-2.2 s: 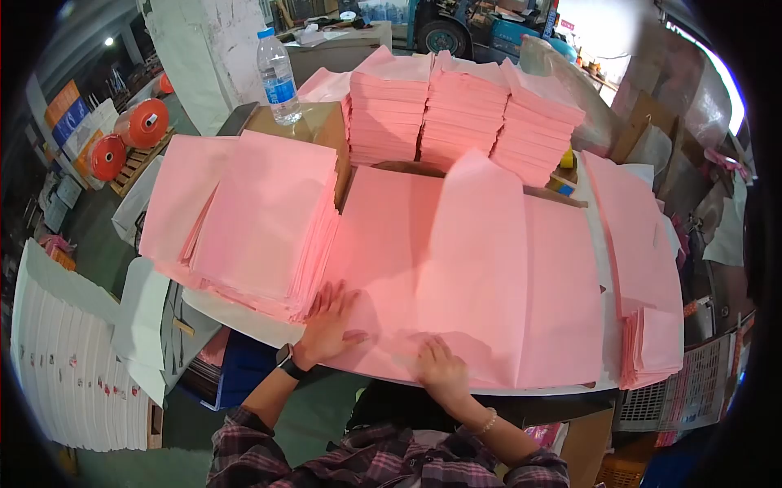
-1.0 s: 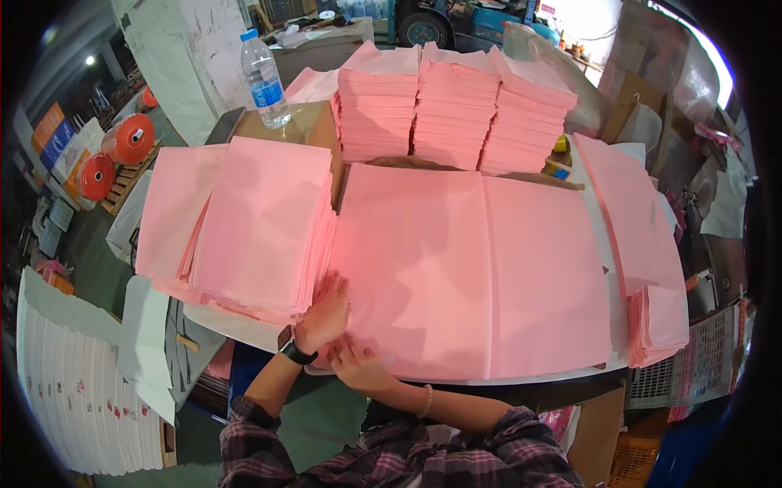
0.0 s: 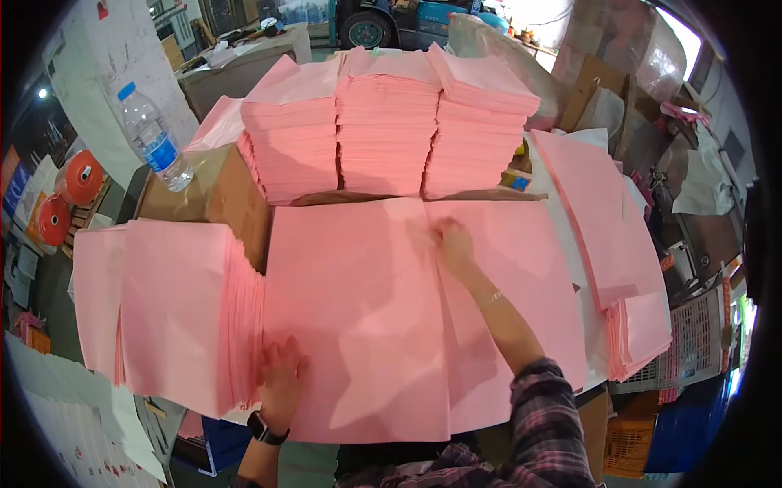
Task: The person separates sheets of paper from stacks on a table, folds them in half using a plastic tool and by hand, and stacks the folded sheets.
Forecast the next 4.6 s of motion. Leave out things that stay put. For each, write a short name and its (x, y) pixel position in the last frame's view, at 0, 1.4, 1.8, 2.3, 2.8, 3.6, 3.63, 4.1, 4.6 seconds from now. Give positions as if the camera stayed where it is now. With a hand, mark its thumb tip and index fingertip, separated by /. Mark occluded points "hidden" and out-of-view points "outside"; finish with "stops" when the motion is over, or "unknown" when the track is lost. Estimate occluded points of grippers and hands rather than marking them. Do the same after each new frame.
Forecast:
pink paper sheet: (357, 317) (363, 334) (411, 384) (422, 339) (415, 328) (418, 331) (420, 333) (429, 335) (429, 335)
small white plastic folding tool: (430, 232) (455, 435) (578, 411) (523, 334) (524, 352) (524, 346) (524, 346) (536, 345) (543, 378)
left hand: (304, 360)/(290, 341) (304, 362)/(294, 340) (350, 436)/(368, 415) (333, 370)/(337, 367) (330, 356)/(326, 354) (334, 341)/(321, 330) (337, 340)/(323, 327) (425, 352)/(415, 351) (424, 352)/(410, 349)
right hand: (435, 231)/(435, 231) (463, 437)/(455, 428) (535, 427)/(531, 419) (519, 325)/(506, 333) (502, 362)/(506, 354) (501, 352)/(504, 351) (501, 352)/(504, 351) (521, 355)/(522, 351) (535, 380)/(535, 377)

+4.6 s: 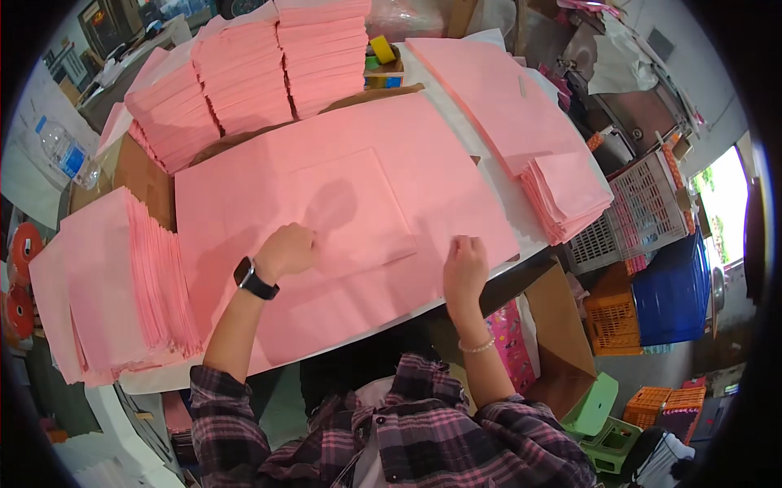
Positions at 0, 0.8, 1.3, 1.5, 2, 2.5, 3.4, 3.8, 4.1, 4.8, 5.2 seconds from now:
pink paper sheet: (320, 229) (338, 251) (334, 269) (317, 272) (336, 240) (322, 232) (324, 230) (332, 227) (333, 228) (291, 310) (104, 275)
small white plastic folding tool: (456, 244) (396, 264) (365, 321) (374, 309) (420, 212) (406, 208) (407, 200) (307, 266) (459, 211) (334, 321) (348, 307)
left hand: (315, 244)/(306, 247) (351, 275)/(326, 239) (342, 326)/(348, 294) (329, 343)/(336, 307) (289, 278)/(300, 285) (285, 264)/(292, 268) (277, 263)/(262, 227) (281, 267)/(274, 227) (278, 264)/(274, 228) (253, 319)/(252, 309) (65, 287)/(60, 279)
right hand: (447, 247)/(447, 245) (407, 270)/(399, 256) (390, 327)/(391, 314) (390, 324)/(387, 310) (406, 222)/(397, 218) (388, 225)/(392, 225) (393, 209)/(401, 212) (334, 265)/(334, 262) (452, 216)/(453, 213) (326, 339)/(318, 323) (333, 326)/(332, 314)

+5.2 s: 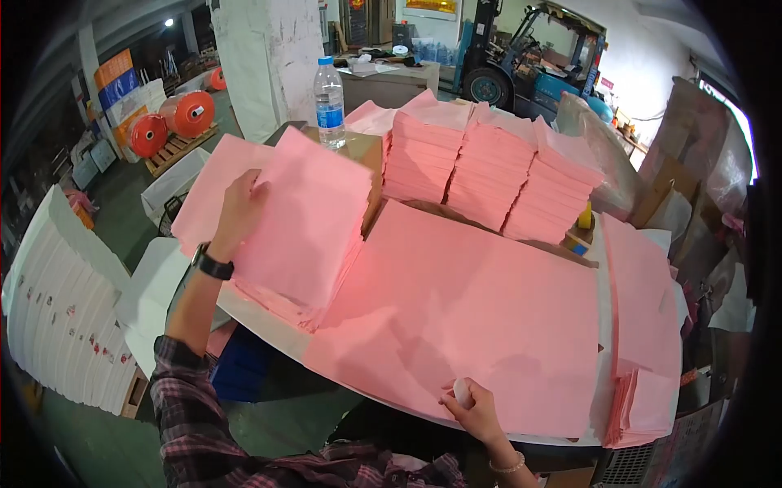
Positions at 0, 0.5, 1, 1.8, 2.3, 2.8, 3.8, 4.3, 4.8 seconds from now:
pink paper sheet: (299, 217) (310, 231) (302, 221) stops
small white plastic folding tool: (463, 393) (476, 402) (467, 422) (469, 425) (472, 426) (523, 449) (546, 453) (546, 459) (567, 423)
left hand: (266, 191)/(266, 181) (275, 191)/(269, 171) (384, 299)/(408, 282) (379, 227)/(371, 207) (377, 227)/(368, 206) (459, 336)/(470, 313) (517, 433)/(539, 407) (517, 431)/(540, 409) (543, 436)/(563, 407)
right hand: (443, 398)/(447, 389) (461, 406)/(463, 400) (456, 433)/(450, 428) (461, 434)/(455, 430) (466, 435)/(460, 431) (512, 451)/(512, 444) (535, 453)/(533, 450) (541, 453)/(540, 448) (565, 431)/(583, 428)

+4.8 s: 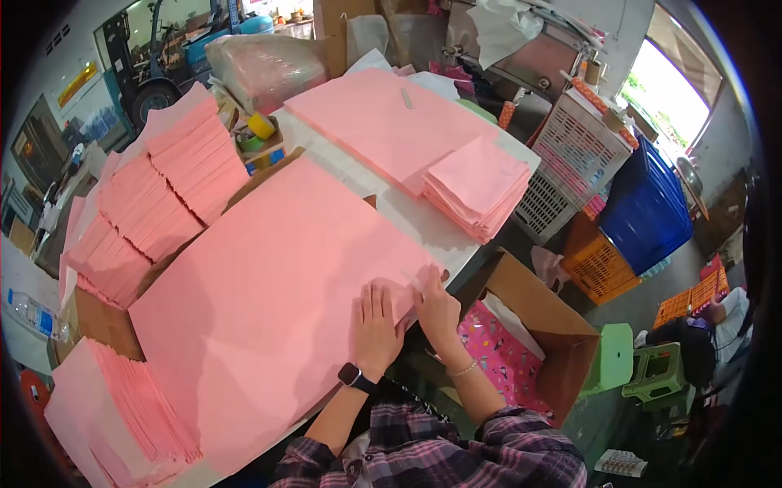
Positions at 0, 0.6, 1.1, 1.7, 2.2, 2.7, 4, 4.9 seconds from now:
pink paper sheet: (271, 305) (276, 302) (275, 303) (274, 307) (257, 320) (252, 314) (233, 345) (226, 352)
small white plastic folding tool: (413, 284) (415, 288) (412, 284) (438, 280) (317, 336) (259, 413) hidden (202, 307)
left hand: (405, 318)/(385, 285) (394, 313)/(371, 288) (390, 313)/(371, 286) (409, 324)/(393, 287) (224, 396)/(199, 378) (204, 410)/(184, 395) (195, 404)/(180, 392) (202, 392)/(174, 377)
right hand: (421, 289)/(434, 269) (420, 290)/(426, 268) (416, 286)/(429, 269) (422, 275)/(421, 289) (334, 328)/(328, 320) (272, 407)/(260, 397) (232, 454)/(225, 448) (213, 295)/(213, 289)

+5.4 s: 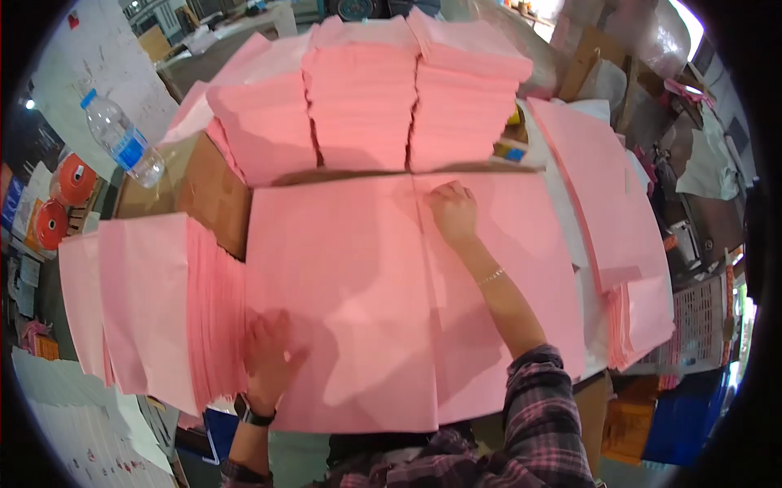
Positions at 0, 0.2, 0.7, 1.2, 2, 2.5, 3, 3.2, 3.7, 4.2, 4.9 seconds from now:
pink paper sheet: (340, 305) (340, 305) (340, 305) (355, 334) (395, 319) (392, 310) (393, 308) (390, 310) (401, 324) stops
small white plastic folding tool: (428, 201) (429, 357) (439, 420) (450, 459) (508, 330) (507, 352) (502, 345) (502, 345) (471, 374) (471, 383) (480, 385)
left hand: (306, 347)/(282, 310) (302, 348)/(281, 313) (299, 346)/(281, 314) (321, 384)/(328, 354) (320, 367)/(325, 353) (310, 350)/(313, 347) (303, 348)/(296, 342) (334, 349)/(325, 331) (396, 376)/(396, 337) (421, 352)/(393, 344) (422, 377)/(403, 337)
right hand: (432, 206)/(430, 203) (458, 360)/(445, 352) (447, 430)/(445, 415) (467, 453)/(458, 447) (507, 323)/(496, 334) (488, 356)/(485, 362) (485, 352)/(490, 360) (484, 352)/(490, 359) (478, 381)/(480, 372) (471, 389)/(472, 387) (472, 406)/(478, 393)

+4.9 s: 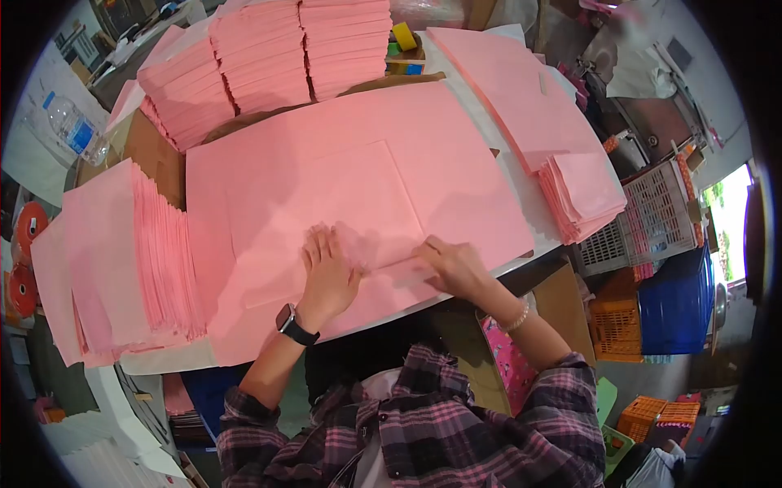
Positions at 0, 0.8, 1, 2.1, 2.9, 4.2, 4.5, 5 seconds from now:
pink paper sheet: (324, 222) (324, 222) (327, 221) (328, 223) (330, 233) (320, 272) (289, 296) (71, 281)
small white plastic folding tool: (413, 255) (418, 254) (413, 257) (412, 209) (413, 203) (351, 314) (352, 284) (373, 267)
left hand: (358, 265)/(329, 230) (360, 268)/(333, 230) (367, 271)/(334, 230) (290, 272)/(299, 279) (292, 285)/(266, 247) (310, 301)/(315, 293) (257, 330)/(248, 311) (40, 309)/(38, 307)
right hand: (413, 280)/(414, 265) (442, 253)/(442, 243) (425, 256)/(418, 250) (406, 218)/(407, 222) (405, 225)/(412, 228) (357, 319)/(345, 295) (351, 306)/(349, 297) (372, 286)/(373, 281)

